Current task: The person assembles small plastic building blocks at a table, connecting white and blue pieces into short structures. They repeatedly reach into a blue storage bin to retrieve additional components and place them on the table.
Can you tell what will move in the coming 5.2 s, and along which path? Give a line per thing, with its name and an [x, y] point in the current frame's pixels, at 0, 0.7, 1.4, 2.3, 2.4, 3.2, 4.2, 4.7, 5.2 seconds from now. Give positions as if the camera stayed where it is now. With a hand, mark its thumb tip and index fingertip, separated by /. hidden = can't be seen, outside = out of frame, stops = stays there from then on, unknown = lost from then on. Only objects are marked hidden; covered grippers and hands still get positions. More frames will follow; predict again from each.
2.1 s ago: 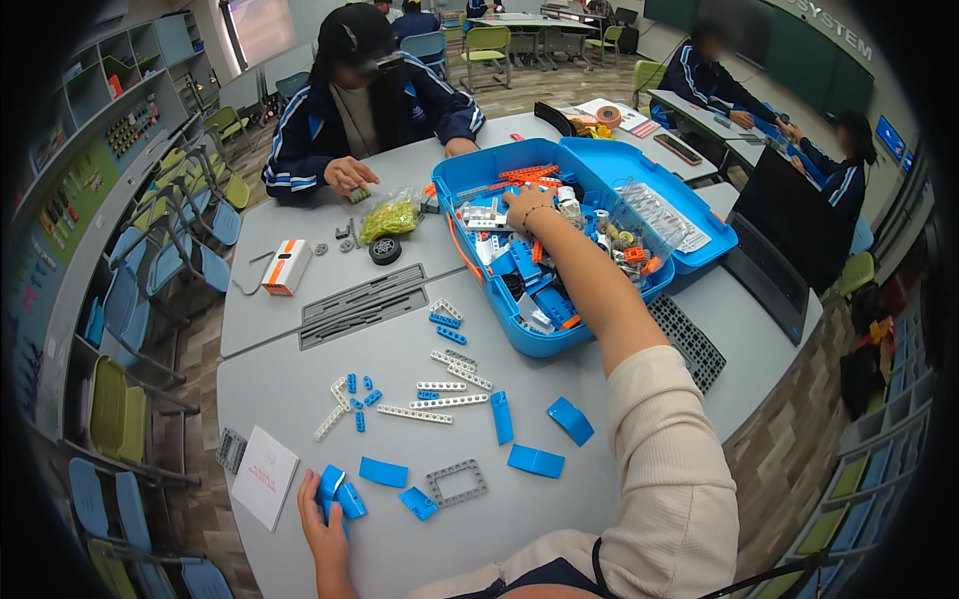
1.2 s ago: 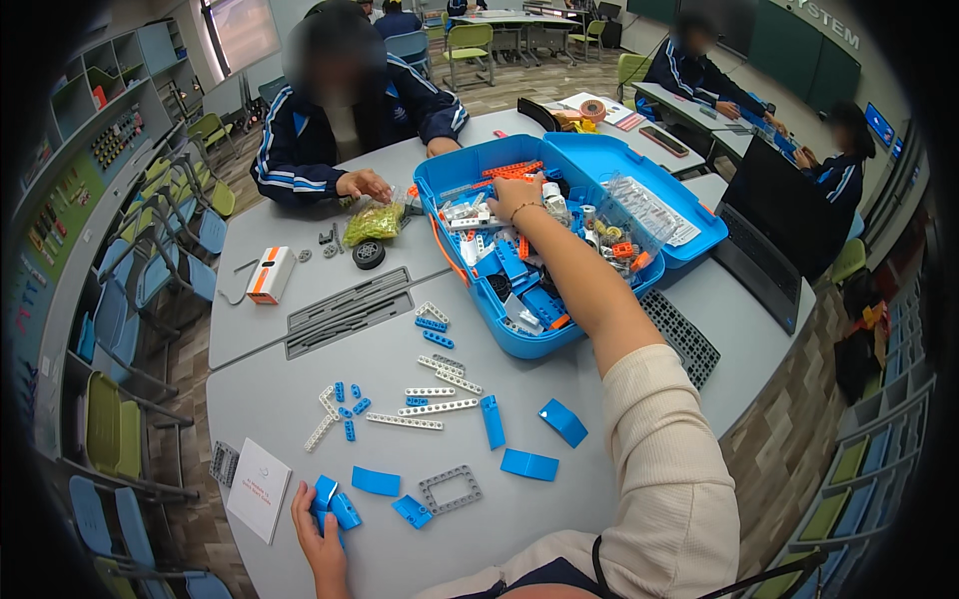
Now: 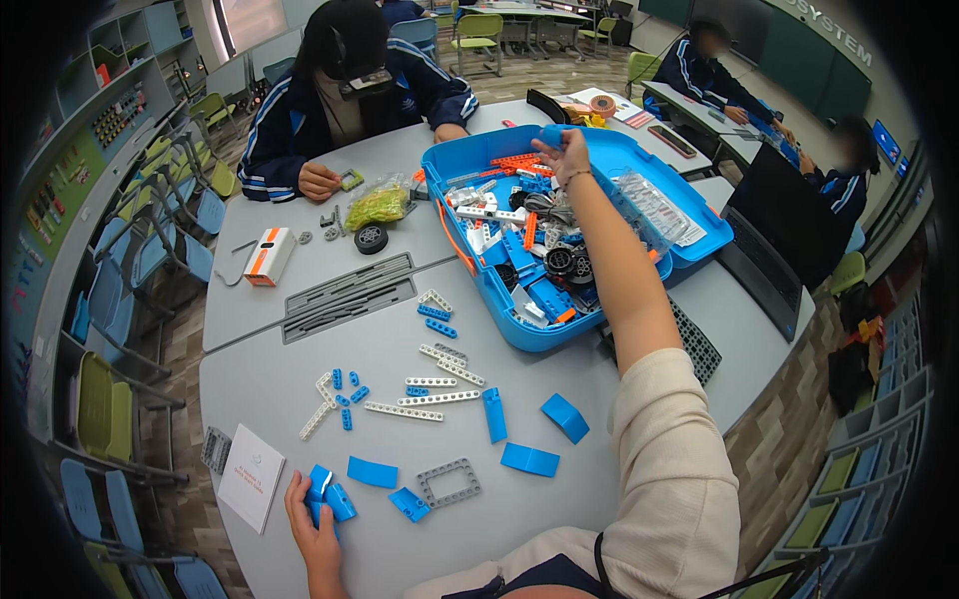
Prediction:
blue tapered panel: [551, 135] [549, 164] [436, 148] [370, 521] [368, 521] [303, 531] stops
blue rounded panel: hidden hidden [493, 142] [377, 503] [376, 505] [377, 496] stops
right hand: [561, 126]/[549, 130] [542, 175]/[554, 170] [473, 156]/[456, 158] [383, 485]/[394, 470] [382, 484]/[390, 466] [522, 170]/[515, 168] [527, 194]/[526, 178] [523, 197]/[520, 184] [493, 196]/[484, 179]

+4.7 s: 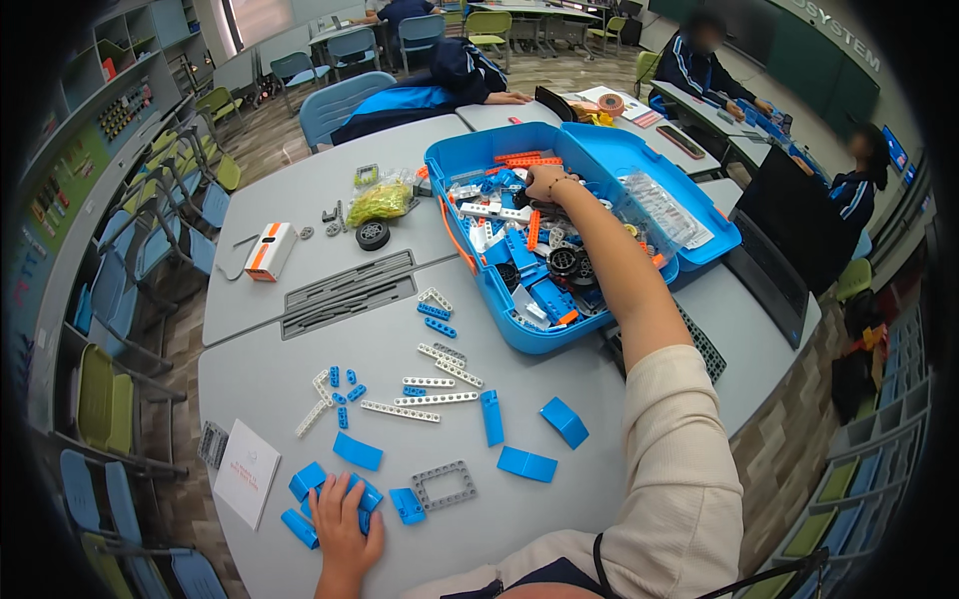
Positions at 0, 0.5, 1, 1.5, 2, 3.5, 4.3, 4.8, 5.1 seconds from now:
blue curved panel: [357, 451] [357, 451] [357, 451] [357, 451] [357, 451] [336, 455] stops
short blue panel: [408, 505] [408, 505] [408, 505] [408, 505] [408, 505] [357, 534] stops
small blue fairing: hidden hidden [505, 132] [390, 459] [374, 463] [353, 484] stops
left hand: [374, 518]/[360, 487] [375, 517]/[360, 488] [379, 515]/[367, 487] [371, 503]/[343, 472] [392, 498]/[351, 458] [353, 492]/[330, 456] [334, 486]/[313, 451] stops
right hand: [528, 195]/[525, 182] [498, 193]/[489, 176] [496, 129]/[486, 136] [386, 470]/[381, 464] [379, 448]/[368, 426] [495, 247]/[485, 212] [528, 231]/[531, 223] [500, 242]/[505, 224] [514, 221]/[512, 215]

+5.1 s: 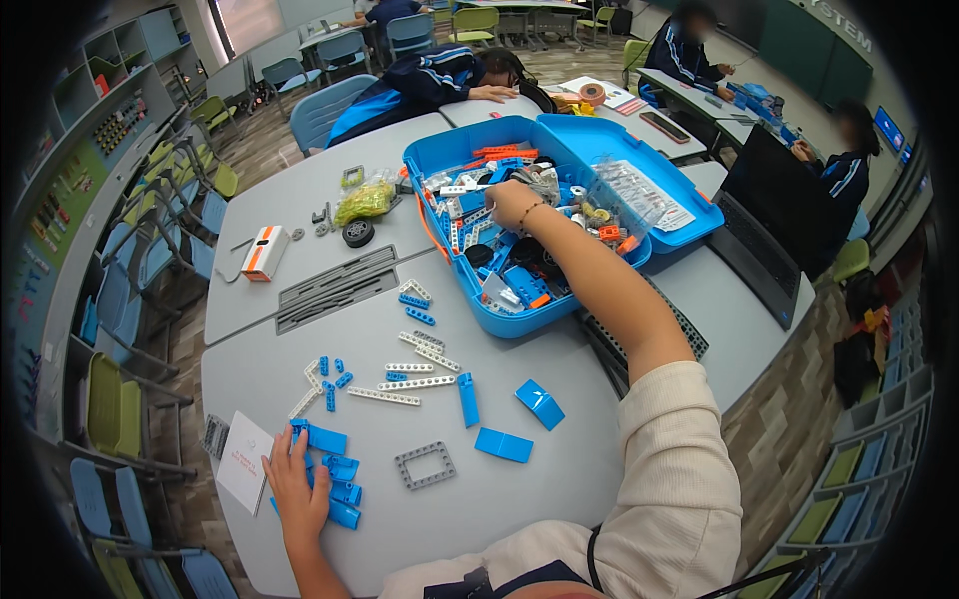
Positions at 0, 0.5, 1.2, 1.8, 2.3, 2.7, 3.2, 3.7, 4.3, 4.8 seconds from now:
white curved panel: hidden hidden [473, 157] [446, 185] [479, 181] [574, 362] [547, 344] stops
white tapered panel: hidden hidden hidden hidden [508, 188] [576, 382] [528, 383] stops
short white panel: hidden hidden hidden hidden [504, 156] [586, 389] [578, 395] stops
long white fairing: hidden hidden hidden hidden hidden hidden hidden [501, 284] [576, 169] [545, 203]
left hand: [322, 469]/[302, 437] [397, 500]/[385, 472] [410, 509]/[408, 485] [411, 512]/[407, 486] [405, 508]/[402, 484] [397, 505]/[394, 482] [401, 503]/[399, 479] [418, 512]/[419, 485] stops
right hand: [494, 213]/[492, 207] [456, 178]/[452, 173] [461, 154]/[466, 146] [458, 191]/[462, 183] [490, 164]/[482, 173] [563, 376]/[571, 372] [558, 350]/[564, 330] [497, 291]/[490, 276] [561, 156]/[546, 153] [555, 211]/[557, 200]

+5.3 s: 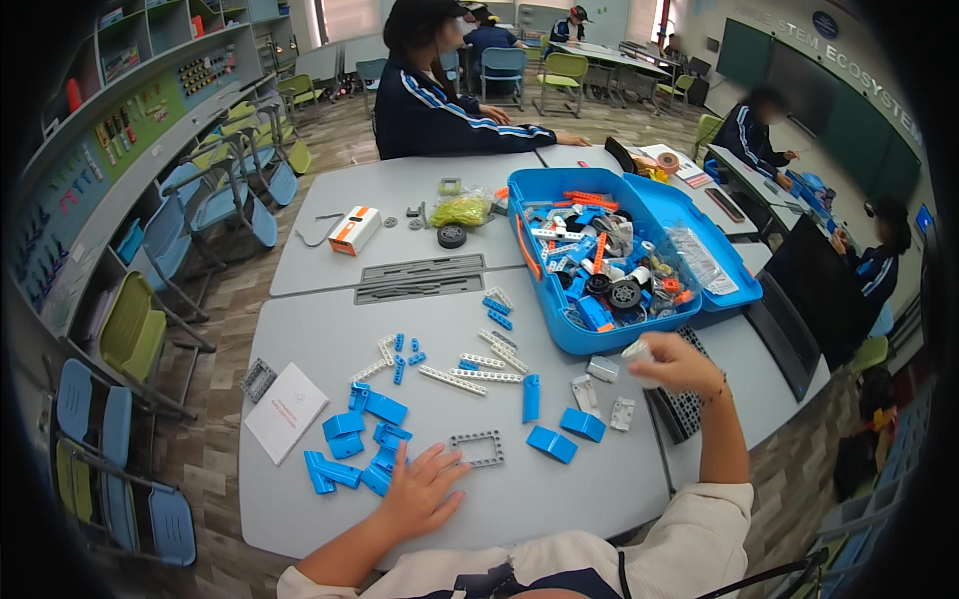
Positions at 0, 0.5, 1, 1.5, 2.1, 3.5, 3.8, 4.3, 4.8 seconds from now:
long white fairing: [637, 353] [611, 389] [611, 389] [611, 389] hidden hidden hidden hidden hidden
white rounded panel: hidden hidden hidden hidden hidden [630, 326] [611, 395] [596, 405] [596, 405]
right hand: [629, 365]/[630, 362] [625, 364]/[627, 348] [601, 249]/[606, 242] [615, 238]/[618, 235] [603, 391]/[606, 382] [636, 337]/[630, 332] [626, 385]/[621, 381] [606, 277]/[606, 260] [602, 287]/[604, 263]

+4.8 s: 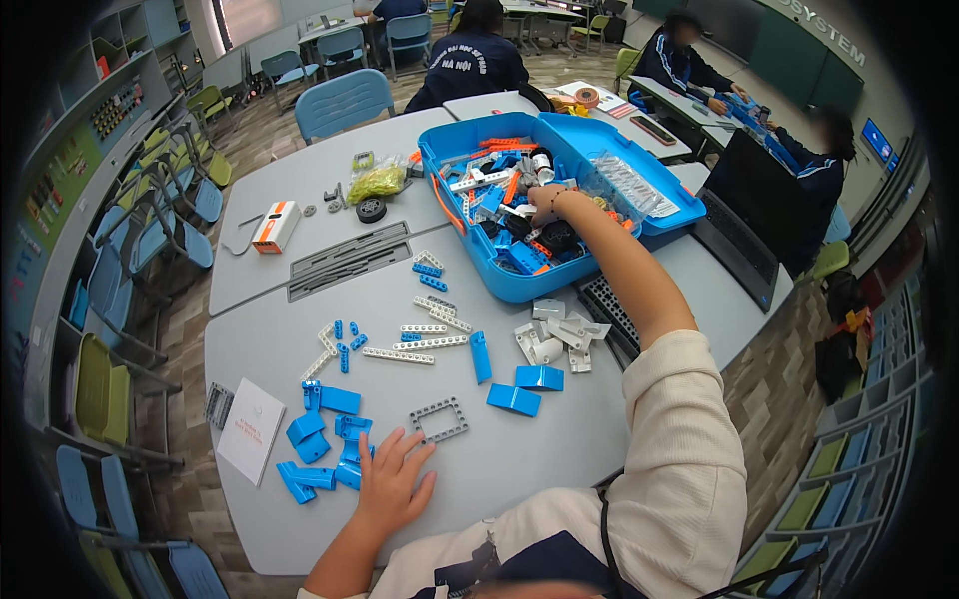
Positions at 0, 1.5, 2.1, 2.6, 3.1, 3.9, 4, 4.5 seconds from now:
right hand: [536, 230]/[534, 206] [608, 333]/[610, 311] [629, 297]/[630, 279] [569, 221]/[557, 215] [609, 250]/[601, 247] [602, 307]/[598, 303] stops

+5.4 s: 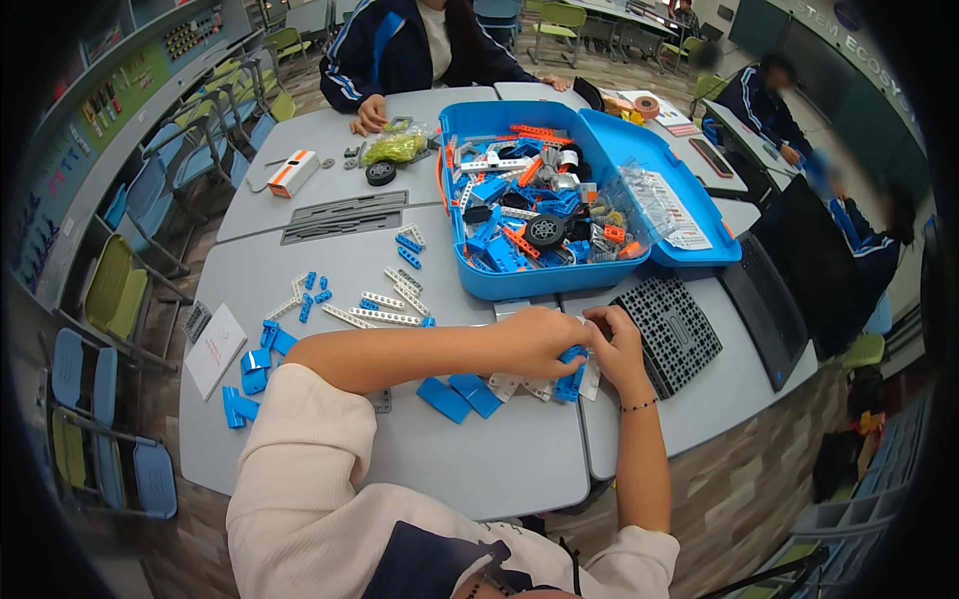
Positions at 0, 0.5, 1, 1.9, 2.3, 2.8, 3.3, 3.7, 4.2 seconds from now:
wide blue fairing: [574, 356] [570, 336] stops
white and orange loop assembly: hidden hidden hidden hidden [543, 252] [540, 228] [541, 218] stops
left hand: [577, 365]/[581, 349] [530, 241]/[521, 227] [514, 222]/[506, 221] [543, 260]/[572, 246] [513, 254]/[547, 241] [484, 269]/[499, 242] [568, 277]/[554, 250] [557, 237]/[552, 229] [534, 262]/[531, 249]

